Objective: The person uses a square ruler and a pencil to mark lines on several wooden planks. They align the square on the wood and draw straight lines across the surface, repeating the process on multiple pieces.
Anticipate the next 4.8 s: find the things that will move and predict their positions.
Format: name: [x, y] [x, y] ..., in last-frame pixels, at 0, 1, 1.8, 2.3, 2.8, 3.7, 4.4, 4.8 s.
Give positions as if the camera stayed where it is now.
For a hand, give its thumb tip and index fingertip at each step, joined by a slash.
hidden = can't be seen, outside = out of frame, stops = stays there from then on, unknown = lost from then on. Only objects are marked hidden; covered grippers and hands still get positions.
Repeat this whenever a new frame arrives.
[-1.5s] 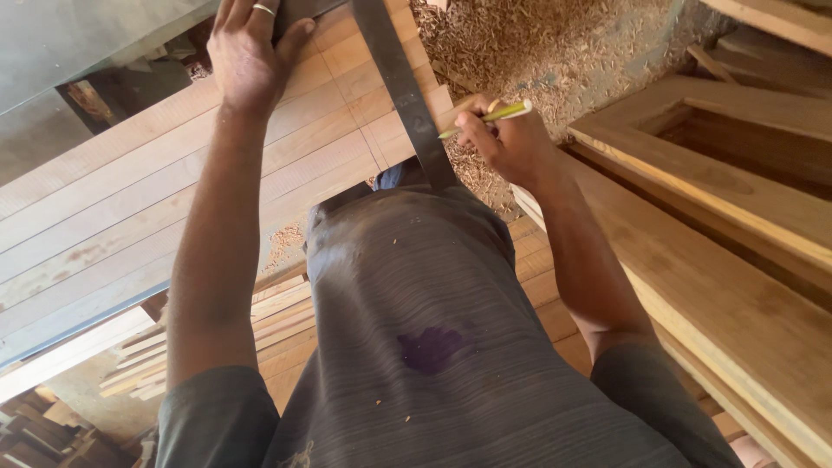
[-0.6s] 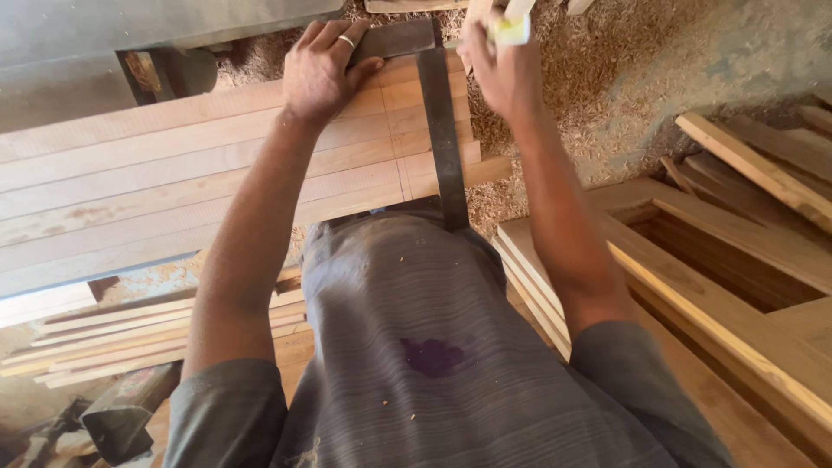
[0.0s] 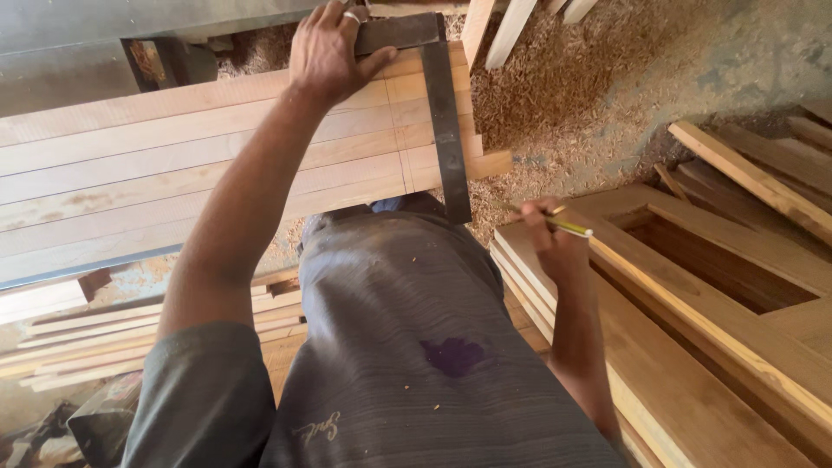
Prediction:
black metal try square: [441, 94] outside outside outside outside outside stops
yellow-green pencil: [554, 222] [192, 187] outside outside outside outside outside outside
left hand: [393, 52]/[364, 15] [22, 366]/[51, 340] outside outside outside outside outside outside
right hand: [527, 206]/[522, 216] [151, 181]/[144, 172] outside outside outside outside outside outside

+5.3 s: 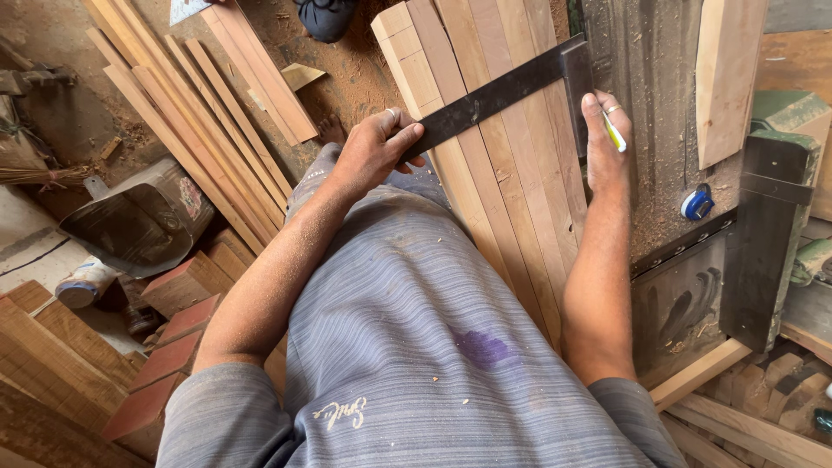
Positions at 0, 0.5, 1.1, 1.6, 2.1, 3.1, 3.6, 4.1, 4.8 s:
black metal try square: [508, 88] [508, 90] [507, 89] [506, 89] [510, 83] [492, 102] [467, 114] [498, 97] [487, 106]
yellow-green pencil: [610, 126] [609, 129] [610, 129] [608, 130] [526, 107] [560, 64] [507, 105] [557, 72] [555, 67]
right hand: [589, 99]/[581, 97] [590, 99]/[583, 94] [590, 99]/[585, 94] [589, 98]/[582, 92] [499, 101]/[495, 101] [522, 69]/[522, 80] [502, 81]/[511, 86] [538, 60]/[542, 65] [519, 73]/[518, 77]

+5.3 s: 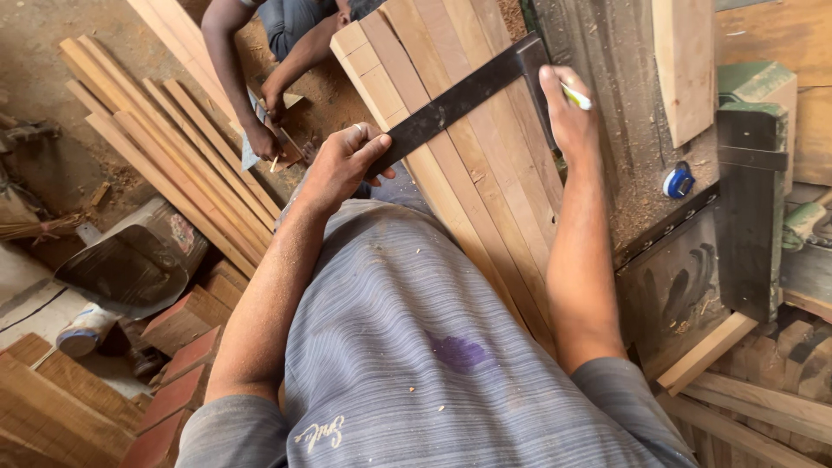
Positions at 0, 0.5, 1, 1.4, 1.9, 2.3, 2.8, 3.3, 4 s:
black metal try square: [476, 90] [471, 84] [468, 81] [463, 82] [427, 110] [459, 88] [454, 92] [460, 89] [471, 84]
yellow-green pencil: [572, 94] [569, 106] [568, 103] [589, 88] [460, 61] [508, 32] [488, 58] [533, 32] [581, 105]
right hand: [551, 69]/[547, 71] [546, 77]/[543, 74] [545, 73]/[542, 72] [558, 55]/[555, 39] [427, 74]/[429, 79] [480, 40]/[485, 46] [483, 46]/[491, 55] [497, 42]/[495, 47] [556, 74]/[552, 78]

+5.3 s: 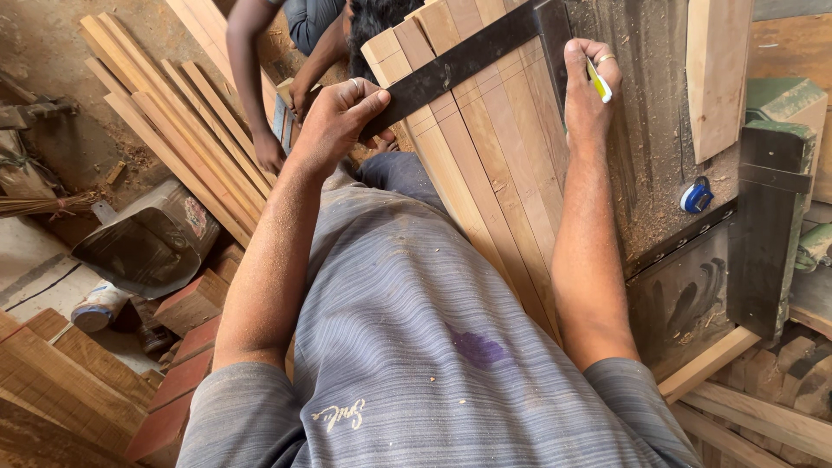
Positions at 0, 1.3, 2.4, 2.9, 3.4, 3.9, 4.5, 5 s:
black metal try square: [480, 51] [479, 49] [481, 48] [517, 25] [482, 49] [484, 58] [478, 32] [476, 28]
yellow-green pencil: [595, 79] [599, 79] outside [430, 60] [656, 5] [600, 98] [588, 71] [588, 71]
left hand: [385, 90]/[388, 108] [385, 91]/[388, 105] [383, 90]/[386, 106] [385, 89]/[390, 103] [383, 90]/[388, 104] [392, 101]/[395, 116] [375, 74]/[377, 95] [373, 70]/[374, 91]
right hand: [573, 47]/[571, 49] [583, 37]/[582, 34] outside/[549, 4] [418, 50]/[430, 62] outside [584, 61]/[573, 64] [567, 42]/[565, 40] [566, 39]/[568, 34]

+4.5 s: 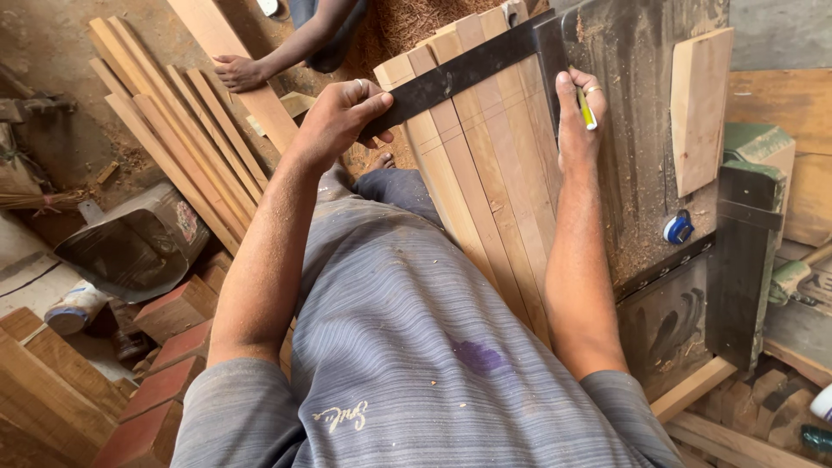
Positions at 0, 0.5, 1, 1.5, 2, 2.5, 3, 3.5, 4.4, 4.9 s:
black metal try square: [484, 62] [483, 59] [471, 66] [514, 37] [482, 57] [435, 79] [480, 52] [569, 182] [625, 264] [625, 264]
yellow-green pencil: [584, 105] [584, 105] [541, 46] [476, 32] outside [496, 21] [578, 74] [628, 246] [672, 290] outside
bunch of long wooden planks: [510, 227] [510, 227] [510, 227] [510, 227] [510, 227] [510, 227] [510, 227] [510, 227] [510, 227] [582, 349]
left hand: [388, 94]/[388, 113] [387, 90]/[385, 109] [387, 90]/[388, 107] [388, 90]/[389, 104] [388, 89]/[389, 105] [388, 88]/[390, 105] [394, 89]/[393, 109] [494, 188]/[496, 197] [495, 304]/[489, 286] [506, 311]/[547, 274]
right hand: [566, 78]/[564, 76] [565, 74]/[566, 70] [516, 49]/[495, 50] [449, 40]/[448, 48] outside [467, 33]/[473, 42] [563, 43]/[565, 42] [611, 226]/[644, 217] [681, 273]/[692, 267] [610, 466]/outside

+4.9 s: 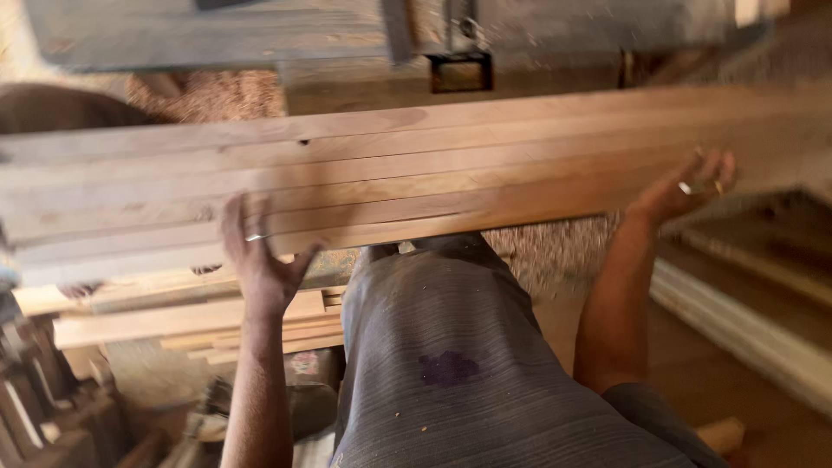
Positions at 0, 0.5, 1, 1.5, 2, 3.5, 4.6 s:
yellow-green pencil: [711, 175] [692, 226] [671, 175] [645, 111] [612, 28] [617, 30] [686, 101]
bunch of long wooden planks: [422, 166] [453, 171] [437, 170] [446, 141] [482, 119] [467, 117] [458, 156]
left hand: [323, 245]/[266, 202] [187, 241]/[148, 264] [185, 256]/[175, 241] [173, 214]/[160, 218] [427, 92]/[391, 41] [411, 104]/[387, 24] [418, 141]/[409, 121]
right hand: [705, 147]/[725, 145] [710, 194]/[686, 196] [697, 143]/[680, 153] [699, 107]/[689, 113] [595, 31]/[601, 27] [611, 85]/[606, 30] [631, 143]/[663, 97]

